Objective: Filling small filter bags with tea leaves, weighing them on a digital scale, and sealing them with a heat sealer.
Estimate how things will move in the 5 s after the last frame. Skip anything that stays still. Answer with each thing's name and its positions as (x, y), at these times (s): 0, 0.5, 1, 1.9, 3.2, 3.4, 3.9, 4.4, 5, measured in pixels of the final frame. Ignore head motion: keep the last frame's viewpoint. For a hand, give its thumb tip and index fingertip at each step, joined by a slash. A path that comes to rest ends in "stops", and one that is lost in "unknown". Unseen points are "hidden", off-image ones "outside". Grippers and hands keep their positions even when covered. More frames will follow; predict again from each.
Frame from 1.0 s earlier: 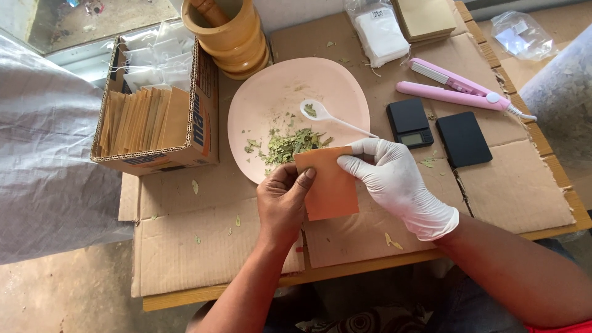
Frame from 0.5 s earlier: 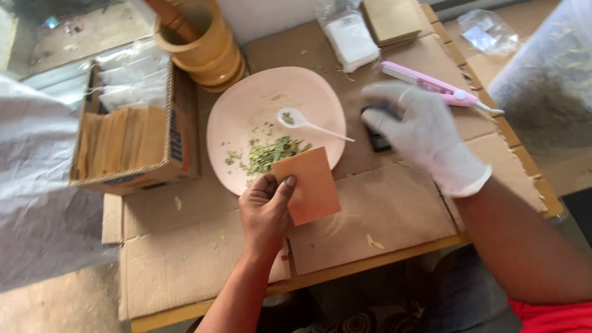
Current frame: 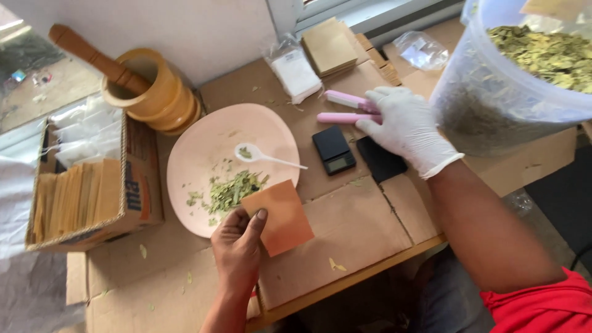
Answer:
orange-brown paper pouch: (279, 217) (278, 217) (259, 219) (243, 238) stops
pink heat sealer: (370, 111) (370, 109) (335, 110) (263, 214) stops
left hand: (263, 211)/(251, 232) (261, 212)/(258, 222) (243, 213)/(246, 216) (225, 235)/(230, 223) (232, 235)/(231, 221) (232, 235)/(232, 221) (233, 235)/(232, 221) (229, 239)/(223, 211) (230, 239)/(225, 218)
right hand: (359, 121)/(372, 113) (356, 123)/(368, 109) (337, 128)/(335, 107) (275, 226)/(261, 196) (272, 224)/(262, 196) (273, 224)/(262, 197) (271, 222)/(263, 199) (271, 219)/(263, 197) (264, 230)/(251, 199)

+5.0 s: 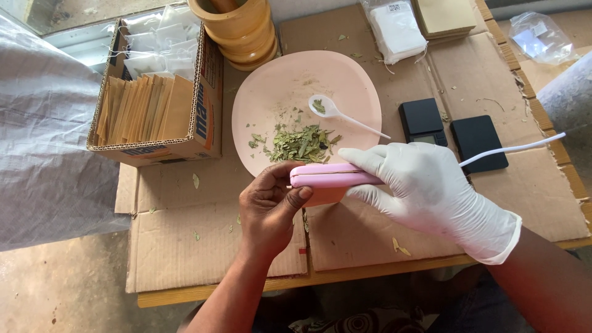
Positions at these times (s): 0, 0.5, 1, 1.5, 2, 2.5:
pink heat sealer: (356, 174) (359, 177) (360, 174) (366, 166) stops
left hand: (308, 189)/(302, 166) (313, 192)/(306, 168) (313, 191)/(307, 164) (323, 195)/(323, 188) stops
right hand: (348, 188)/(342, 152) (348, 188)/(350, 167) (350, 184)/(350, 163) (358, 179)/(359, 156) (357, 179)/(359, 161) (357, 179)/(360, 161)

